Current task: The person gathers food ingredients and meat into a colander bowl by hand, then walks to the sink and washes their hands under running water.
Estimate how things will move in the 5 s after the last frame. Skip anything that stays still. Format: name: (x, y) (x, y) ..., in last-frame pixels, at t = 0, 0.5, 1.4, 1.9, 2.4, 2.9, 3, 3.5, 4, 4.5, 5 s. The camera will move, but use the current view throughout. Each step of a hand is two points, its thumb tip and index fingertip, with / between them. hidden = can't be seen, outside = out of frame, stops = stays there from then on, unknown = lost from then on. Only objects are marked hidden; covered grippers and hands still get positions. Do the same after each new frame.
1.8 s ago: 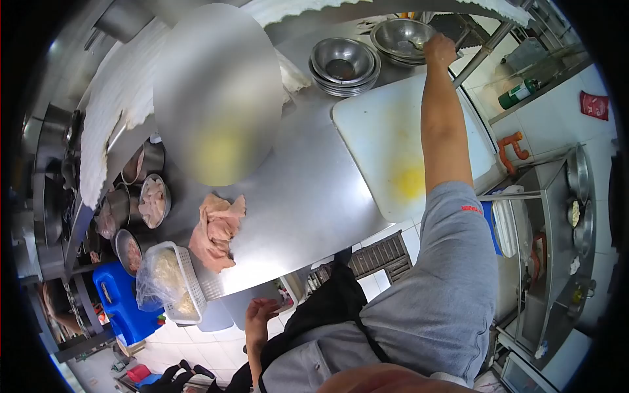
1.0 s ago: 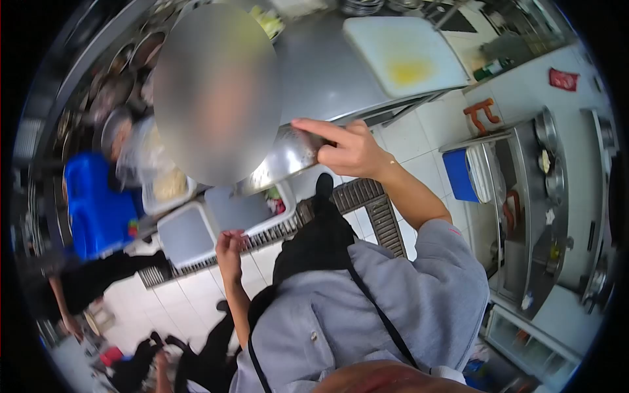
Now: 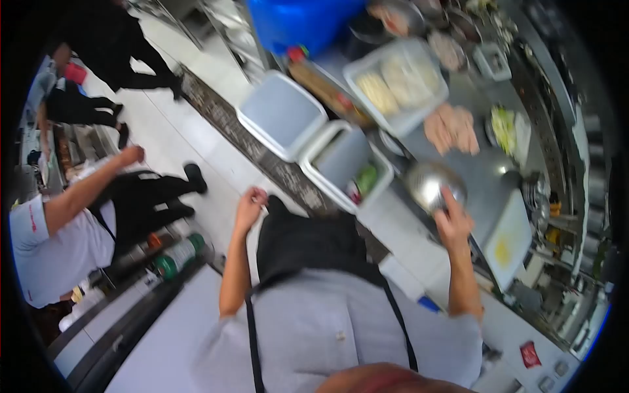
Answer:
perforated steel colander bowl: (435, 188) (217, 95) outside outside outside outside outside stops
left hand: (263, 195)/(264, 196) (188, 87)/(190, 89) outside outside outside outside outside outside stops
right hand: (441, 208)/(446, 216) (247, 93)/(253, 90) outside outside outside outside outside outside outside outside outside

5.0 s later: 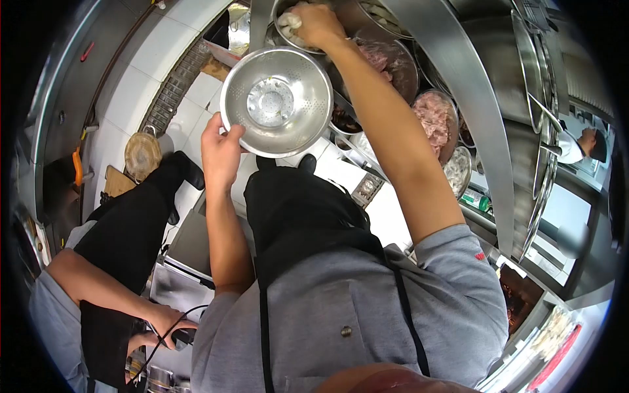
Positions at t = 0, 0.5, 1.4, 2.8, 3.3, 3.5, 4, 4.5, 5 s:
perforated steel colander bowl: (276, 102) (291, 108) stops
handful of round white slices: (290, 22) (291, 97) (285, 106) (285, 105) (287, 106) (288, 106) (281, 114) stops
handful of round white slices: hidden hidden hidden hidden (330, 51) (334, 61) (308, 86) (295, 99) (292, 106)
left hand: (239, 127)/(241, 118) (249, 118)/(250, 116) (249, 117)/(252, 110) stops
right hand: (291, 27)/(288, 15) (305, 89)/(295, 69) (285, 25)/(285, 11) (298, 14)/(300, 15) (325, 53)/(319, 52) (329, 65)/(322, 63) (305, 99)/(294, 92) (295, 108)/(284, 105) (291, 115)/(282, 112)

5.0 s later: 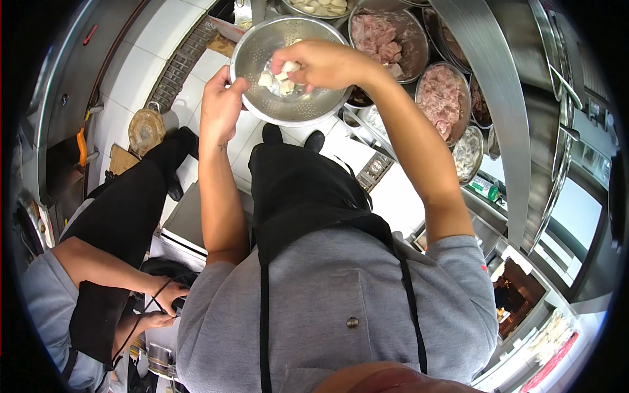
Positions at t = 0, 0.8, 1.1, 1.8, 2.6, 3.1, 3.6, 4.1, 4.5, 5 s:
handful of round white slices: (278, 82) (295, 50) (288, 64) stops
handful of round white slices: (290, 68) (265, 90) (291, 107) (310, 105) (310, 73) stops
handful of round white slices: hidden hidden hidden hidden hidden hidden hidden outside outside (270, 74)
right hand: (289, 77)/(279, 74) (282, 89)/(267, 80) (308, 107)/(288, 107) (322, 104)/(309, 104) (320, 5)/outside outside outside outside outside (345, 24)/(363, 5)

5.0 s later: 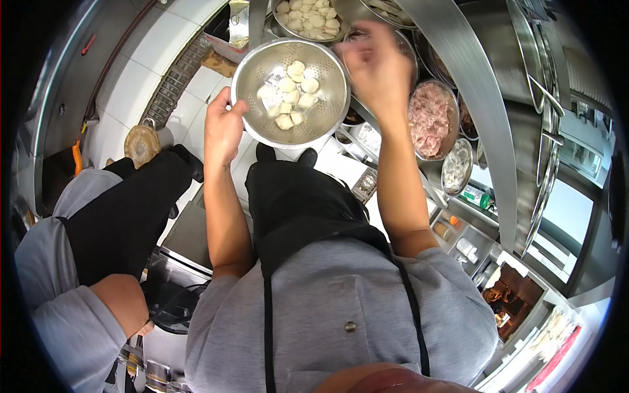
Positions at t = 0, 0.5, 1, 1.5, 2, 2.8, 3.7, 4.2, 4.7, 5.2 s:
perforated steel colander bowl: (291, 93) (277, 100) (318, 149) (358, 167) (371, 175) (388, 190) (373, 184) (354, 193) (364, 191) (357, 188)
steel bowl of pale food strips: (389, 11) (303, 11) (315, 9) stops
handful of round white slices: (289, 86) (274, 94) (319, 142) (360, 161) (371, 170) hidden hidden hidden hidden hidden
handful of round white slices: (308, 94) (291, 108) (328, 156) (366, 174) (378, 182) hidden hidden hidden hidden hidden
handful of round white slices: (269, 96) (259, 105) (304, 143) (345, 163) (357, 172) hidden hidden hidden hidden hidden
handful of raw pink meat: hidden hidden hidden (427, 119) (456, 142) (389, 192) (372, 186) (351, 193) (365, 190) (358, 188)
left hand: (247, 104)/(250, 96) (238, 119)/(240, 106) (280, 143)/(288, 131) (328, 162)/(334, 154) (344, 172)/(347, 165) (361, 187)/(365, 181) (350, 185)/(353, 178) (337, 200)/(337, 195) (340, 204)/(340, 196) (332, 200)/(333, 192)
right hand: (342, 49)/(358, 29) (323, 23)/(338, 8) (420, 135)/(432, 111) (427, 123)/(433, 111) (464, 144)/(466, 133) (409, 199)/(409, 190) (386, 201)/(382, 196) (366, 209)/(359, 203) (471, 164)/(473, 155) (475, 132)/(478, 123)

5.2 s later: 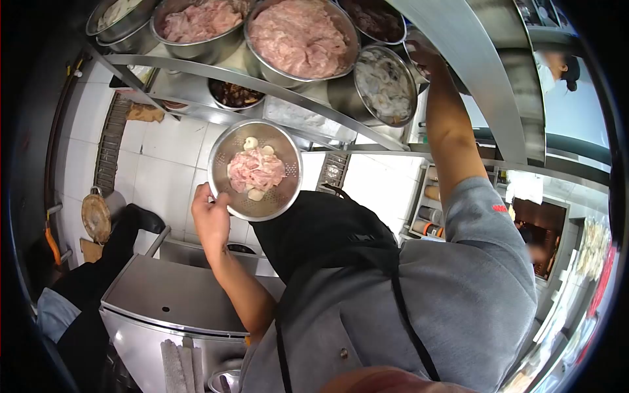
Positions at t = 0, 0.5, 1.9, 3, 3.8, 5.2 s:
perforated steel colander bowl: (255, 170) (240, 164) (342, 177) (458, 148) (472, 107) (489, 126)
handful of raw pink meat: (255, 170) (238, 165) (338, 177) (456, 149) (473, 112) hidden
handful of white squid pieces: hidden hidden (379, 173) (488, 152) (484, 105) (505, 128)
left hand: (225, 198)/(225, 187) (212, 191)/(207, 189) (311, 187)/(312, 179) (447, 148)/(447, 144) (467, 112)/(465, 107) (486, 122)/(486, 118)
right hand: (408, 54)/(407, 44) (413, 61)/(413, 51) (392, 170)/(388, 149) (489, 153)/(490, 145) (487, 105)/(487, 101) (505, 132)/(507, 127)

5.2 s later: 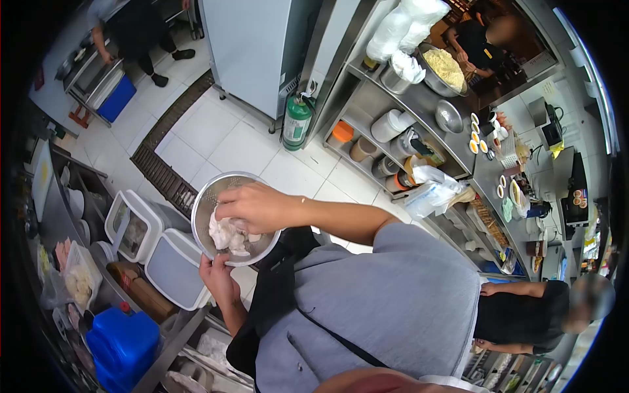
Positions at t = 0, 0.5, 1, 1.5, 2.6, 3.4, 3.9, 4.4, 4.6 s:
perforated steel colander bowl: (236, 218) (259, 186) (245, 198) (219, 272) hidden (225, 362) (222, 359) (206, 309) (187, 269)
handful of raw pink meat: hidden hidden hidden (211, 259) hidden (220, 354) (218, 351) (205, 296) (187, 254)
handful of white squid pieces: (227, 233) (257, 192) (242, 199) (217, 281) hidden (230, 368) (226, 366) (206, 316) (187, 276)
left hand: (225, 254)/(218, 242) (250, 222)/(242, 210) (242, 234)/(233, 223) (240, 298)/(229, 294) unknown
right hand: (239, 224)/(225, 218) (273, 194)/(263, 184) (264, 200)/(257, 192) (226, 269)/(216, 274) unknown

